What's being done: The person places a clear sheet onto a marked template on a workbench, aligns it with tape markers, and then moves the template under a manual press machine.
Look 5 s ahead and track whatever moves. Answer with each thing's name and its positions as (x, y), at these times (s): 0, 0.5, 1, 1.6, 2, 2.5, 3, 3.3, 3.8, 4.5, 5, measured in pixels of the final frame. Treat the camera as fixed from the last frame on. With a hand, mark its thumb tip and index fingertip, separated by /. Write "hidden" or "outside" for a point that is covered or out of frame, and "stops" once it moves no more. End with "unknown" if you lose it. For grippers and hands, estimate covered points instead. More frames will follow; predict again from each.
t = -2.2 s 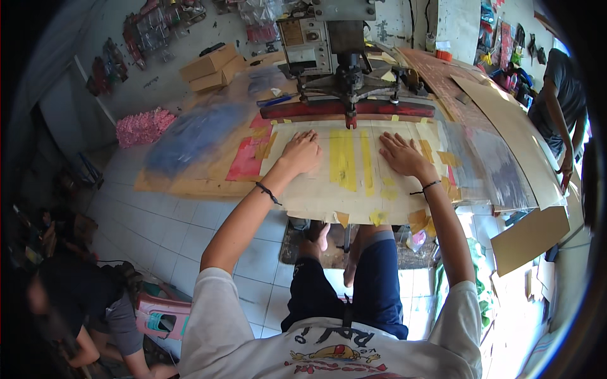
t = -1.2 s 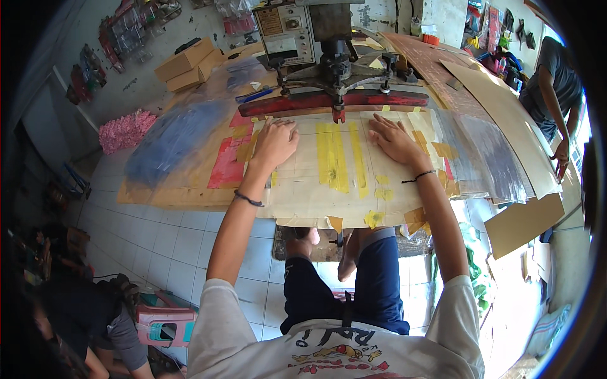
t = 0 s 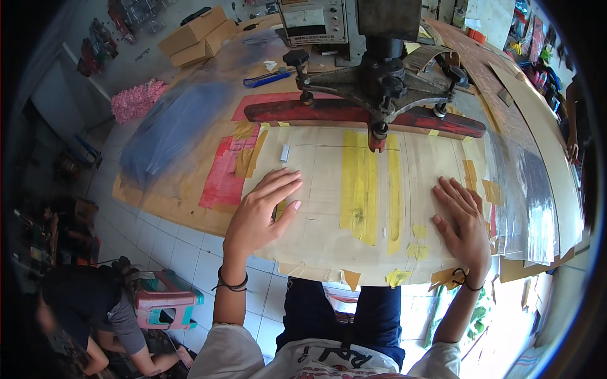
left hand: (296, 203)/(302, 182) (295, 203)/(300, 181) (294, 201)/(300, 182) (291, 200)/(299, 181) (293, 199)/(302, 178) (286, 189)/(295, 172) (283, 187)/(288, 177) stops

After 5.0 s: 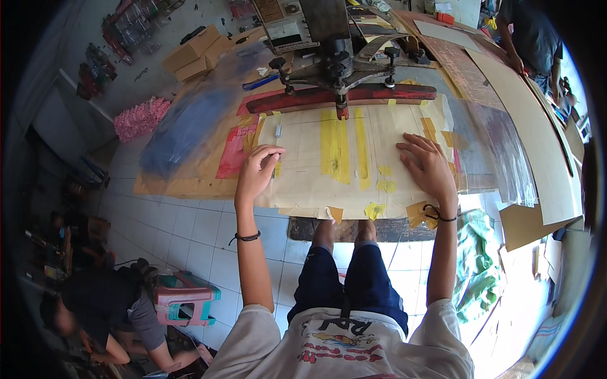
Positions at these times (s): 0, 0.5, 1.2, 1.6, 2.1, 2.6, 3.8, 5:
clear plastic sheet: (342, 153) (342, 156) (344, 159) (340, 167) (338, 182) (345, 159) (324, 158) (314, 36)
left hand: (277, 155)/(281, 152) (276, 154)/(281, 151) (280, 155)/(284, 150) (280, 152)/(284, 148) (279, 153)/(282, 150) (292, 159)/(294, 154) (213, 138)/(232, 133) (221, 37)/(228, 45)
right hand: (406, 157)/(402, 147) (406, 157)/(403, 146) (401, 154)/(399, 141) (336, 181)/(333, 154) (358, 247)/(358, 221) (394, 140)/(403, 122) (419, 131)/(422, 92) (410, 13)/outside

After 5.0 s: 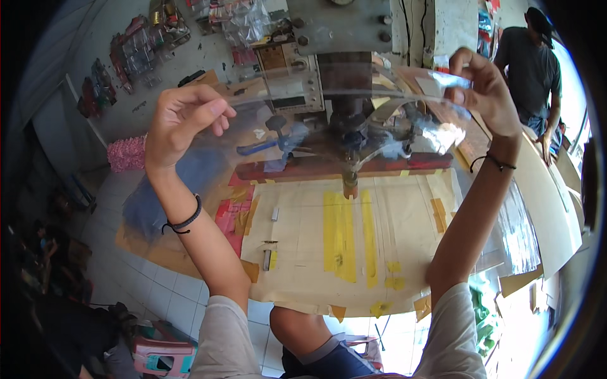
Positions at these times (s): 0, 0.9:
right hand: (446, 93)/(444, 70) (440, 84)/(431, 76)

